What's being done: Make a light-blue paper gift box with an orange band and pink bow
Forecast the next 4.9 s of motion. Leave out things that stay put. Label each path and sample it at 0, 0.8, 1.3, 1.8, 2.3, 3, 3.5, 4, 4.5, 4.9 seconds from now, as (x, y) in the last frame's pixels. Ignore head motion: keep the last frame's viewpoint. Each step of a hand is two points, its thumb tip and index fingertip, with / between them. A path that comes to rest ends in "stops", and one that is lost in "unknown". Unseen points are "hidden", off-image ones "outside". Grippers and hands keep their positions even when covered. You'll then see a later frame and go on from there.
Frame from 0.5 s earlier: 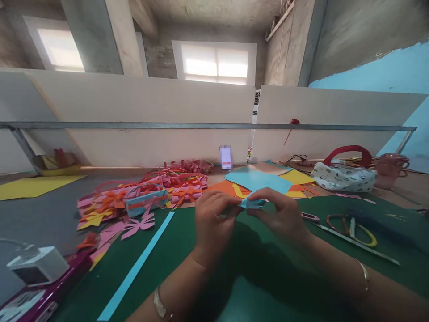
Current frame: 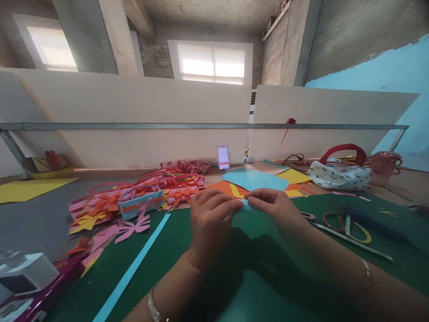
folded light-blue paper: (245, 206) (248, 209) (242, 204) (244, 205) (244, 212) (244, 215) (247, 219) (246, 221) (244, 222) (243, 264)
left hand: (238, 205)/(242, 208) (239, 207)/(247, 212) (237, 205)/(240, 211) (236, 207)/(235, 203) (236, 204)/(229, 199) (237, 209)/(237, 201) (240, 208)/(238, 197) (244, 213)/(246, 212) (240, 206)/(241, 209) (250, 214)/(251, 216)
right hand: (248, 199)/(245, 198) (248, 204)/(246, 200) (247, 208)/(245, 207) (248, 205)/(242, 193) (245, 208)/(246, 188) (248, 207)/(247, 208) (252, 205)/(249, 202) (247, 208)/(247, 212) (252, 201)/(241, 196) (250, 223)/(241, 222)

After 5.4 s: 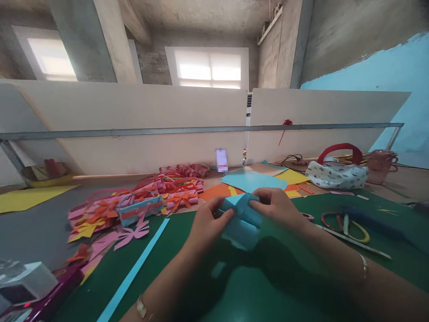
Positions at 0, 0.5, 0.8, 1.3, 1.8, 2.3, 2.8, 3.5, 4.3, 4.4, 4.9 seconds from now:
folded light-blue paper: (243, 220) (244, 236) (249, 241) (251, 236) (247, 237) (245, 235) (243, 225) (243, 234) stops
left hand: (235, 207)/(234, 203) (235, 204)/(231, 220) (243, 210)/(242, 224) (260, 235)/(240, 202) (234, 210)/(242, 212) (237, 214)/(238, 200) (238, 220)/(239, 216) (233, 201)/(238, 207) (242, 214)/(246, 222) (243, 216)/(247, 223) (244, 229)/(245, 224)
right hand: (250, 203)/(249, 207) (245, 211)/(235, 210) (245, 213)/(236, 207) (251, 206)/(250, 208) (248, 215)/(242, 211) (254, 206)/(245, 207) (253, 200)/(242, 202) (249, 207)/(238, 210) (245, 209)/(238, 211) (244, 209)/(237, 205) (248, 208)/(243, 214)

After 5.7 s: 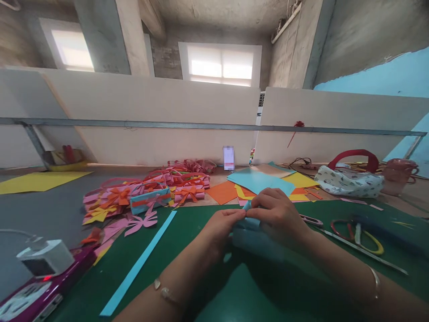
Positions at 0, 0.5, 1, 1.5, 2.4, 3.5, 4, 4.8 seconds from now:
folded light-blue paper: (255, 234) (256, 244) (259, 235) (262, 236) (261, 240) (260, 244) (258, 242) (254, 224)
left hand: (250, 211)/(251, 215) (249, 214)/(250, 211) (258, 219)/(262, 209) (260, 220)/(265, 213) (258, 216)/(262, 215) (248, 217)/(258, 216) (247, 217)/(253, 224) (245, 207)/(247, 205)
right hand: (259, 210)/(249, 215) (258, 214)/(248, 209) (258, 212)/(250, 208) (258, 213)/(257, 214) (259, 211)/(254, 209) (255, 217)/(254, 216) (254, 212)/(252, 211) (254, 203)/(252, 194)

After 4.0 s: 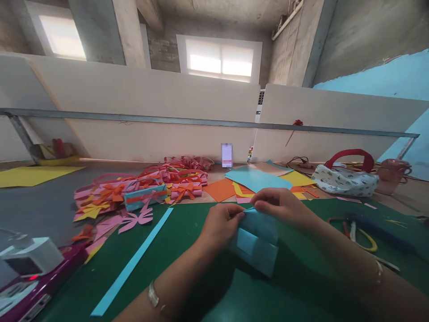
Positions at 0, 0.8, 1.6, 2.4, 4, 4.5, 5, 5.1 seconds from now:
folded light-blue paper: (256, 240) (252, 222) (243, 208) (235, 192) (234, 197) (228, 202) (229, 200) (232, 200)
left hand: (245, 215)/(251, 221) (243, 204)/(245, 203) (240, 206)/(240, 208) (225, 198)/(228, 194) (233, 203)/(232, 203) unknown
right hand: (252, 209)/(250, 209) (252, 200)/(250, 192) (253, 210)/(247, 204) (251, 203)/(253, 195) (254, 206)/(245, 208) (249, 212)/(244, 212) (248, 210)/(243, 202) (246, 212)/(241, 194)

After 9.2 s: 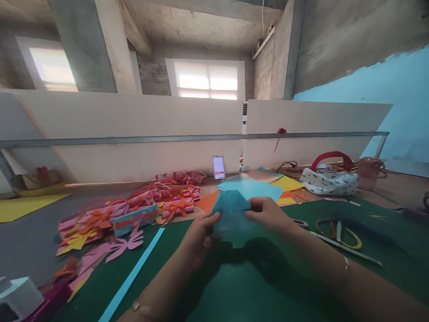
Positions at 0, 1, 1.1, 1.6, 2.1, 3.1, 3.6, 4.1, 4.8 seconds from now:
folded light-blue paper: (232, 214) (235, 223) (236, 224) (232, 216) (230, 228) stops
left hand: (224, 214)/(228, 211) (228, 216)/(229, 213) (228, 222)/(230, 213) (222, 217)/(222, 206) (227, 221)/(224, 217) (232, 222)/(234, 221) (231, 217)/(230, 220) (226, 212)/(226, 216) (227, 222)/(229, 227)
right hand: (243, 215)/(242, 215) (241, 216)/(239, 218) (242, 214)/(240, 216) (246, 215)/(235, 208) (246, 222)/(234, 222) (236, 225)/(235, 226) (237, 218)/(236, 221) (240, 209)/(245, 219) (242, 209)/(235, 218)

